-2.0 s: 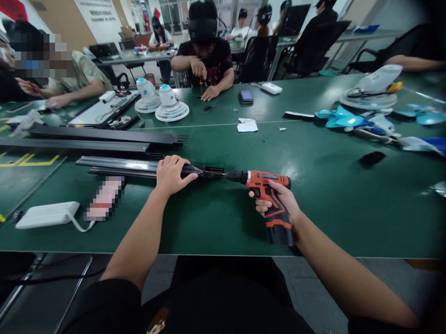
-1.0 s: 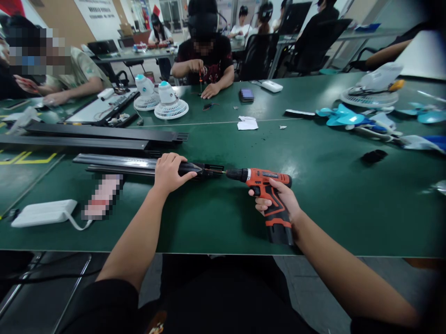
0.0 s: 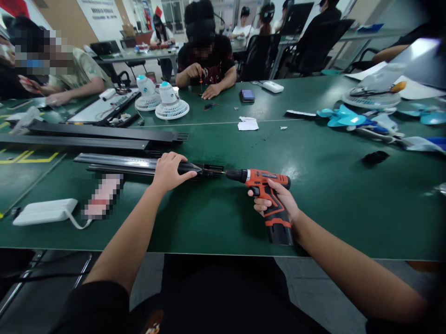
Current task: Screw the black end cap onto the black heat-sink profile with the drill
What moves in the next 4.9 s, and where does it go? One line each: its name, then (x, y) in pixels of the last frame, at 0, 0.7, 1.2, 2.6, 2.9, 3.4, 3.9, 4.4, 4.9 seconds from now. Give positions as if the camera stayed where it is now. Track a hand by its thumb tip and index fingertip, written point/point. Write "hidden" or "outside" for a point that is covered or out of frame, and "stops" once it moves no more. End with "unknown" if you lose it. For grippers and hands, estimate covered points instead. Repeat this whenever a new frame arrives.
right hand: (266, 180)/(253, 190) (266, 180)/(253, 186) (266, 181)/(253, 188) (265, 175)/(251, 181) stops

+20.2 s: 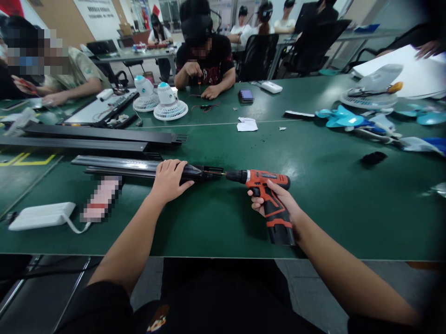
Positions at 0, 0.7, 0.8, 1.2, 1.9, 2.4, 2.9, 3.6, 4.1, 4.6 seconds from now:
left hand: (192, 180)/(187, 163) (192, 180)/(187, 164) (192, 180)/(187, 164) (192, 180)/(186, 164) (193, 180)/(186, 164) (192, 179)/(187, 164) (193, 180)/(187, 164) (196, 178)/(188, 165) (205, 177)/(207, 167) (203, 175)/(205, 168)
right hand: (263, 180)/(253, 183) (261, 181)/(252, 185) (261, 182)/(252, 184) (261, 183)/(252, 185) (261, 184)/(252, 187) stops

